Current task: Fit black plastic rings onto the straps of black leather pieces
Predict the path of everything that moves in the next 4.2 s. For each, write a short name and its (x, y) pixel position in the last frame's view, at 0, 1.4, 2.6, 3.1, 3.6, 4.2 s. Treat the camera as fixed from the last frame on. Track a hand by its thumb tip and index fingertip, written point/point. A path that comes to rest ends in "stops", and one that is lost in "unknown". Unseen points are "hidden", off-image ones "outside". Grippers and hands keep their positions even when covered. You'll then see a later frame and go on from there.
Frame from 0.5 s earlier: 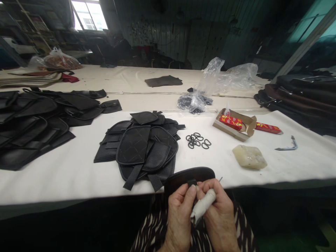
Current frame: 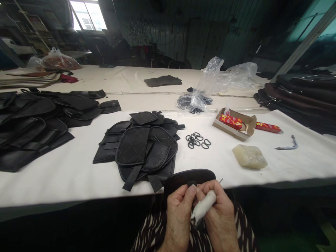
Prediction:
white-handled awl: (204, 205) (332, 244) (245, 222) (333, 198) (300, 172) (326, 185)
black leather piece with strap: (190, 180) (200, 180) (199, 179) (201, 167) (202, 167) (203, 170)
black plastic D-ring: hidden (199, 198) (201, 198) (202, 181) (204, 182) (205, 183)
left hand: (196, 185)/(200, 196) (197, 180)/(202, 184) (202, 181)/(203, 184) (205, 170)/(205, 170) (205, 171)/(206, 170) (205, 172)/(209, 173)
right hand: (196, 188)/(201, 197) (281, 210)/(279, 214) (227, 223)/(223, 193) (291, 169)/(290, 180) (273, 156)/(277, 168) (288, 161)/(286, 172)

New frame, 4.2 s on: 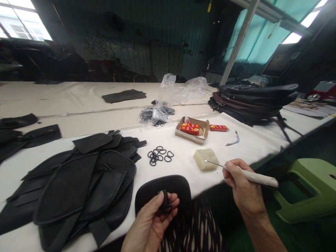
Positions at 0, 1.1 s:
white-handled awl: (253, 177) (208, 214)
right hand: (228, 162)/(230, 173) (181, 198)/(184, 211)

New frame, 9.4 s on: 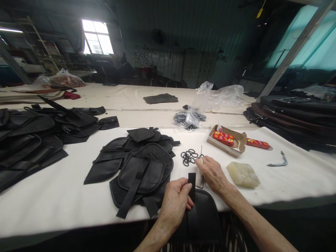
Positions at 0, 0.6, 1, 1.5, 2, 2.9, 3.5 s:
white-handled awl: (201, 176) (205, 187) (203, 199) (205, 199) (201, 206) (209, 208) (211, 199)
black leather piece with strap: (198, 213) (198, 220) (196, 223) (196, 223) (194, 223) (192, 222) (195, 220)
black plastic D-ring: hidden (193, 171) (194, 176) (195, 177) (194, 183) (194, 188) hidden
left hand: (191, 184)/(191, 194) (192, 185)/(196, 194) (192, 186)/(196, 195) (193, 187)/(197, 197) (192, 186)/(194, 196) (192, 188)/(194, 185) (191, 190)/(190, 183)
right hand: (203, 165)/(198, 169) (205, 178)/(201, 180) (203, 189)/(195, 191) (206, 189)/(198, 193) (204, 194)/(196, 198) (204, 191)/(204, 191) (201, 183)/(209, 189)

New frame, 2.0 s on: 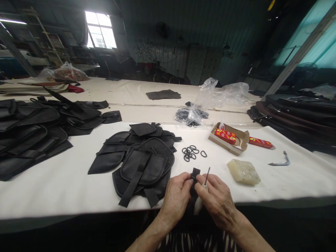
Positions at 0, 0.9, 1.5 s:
white-handled awl: (201, 199) (208, 201) (210, 193)
left hand: (192, 180)/(193, 189) (192, 182)/(194, 179) (191, 184)/(191, 177)
right hand: (203, 188)/(196, 191) (204, 185)/(204, 185) (201, 178)/(208, 183)

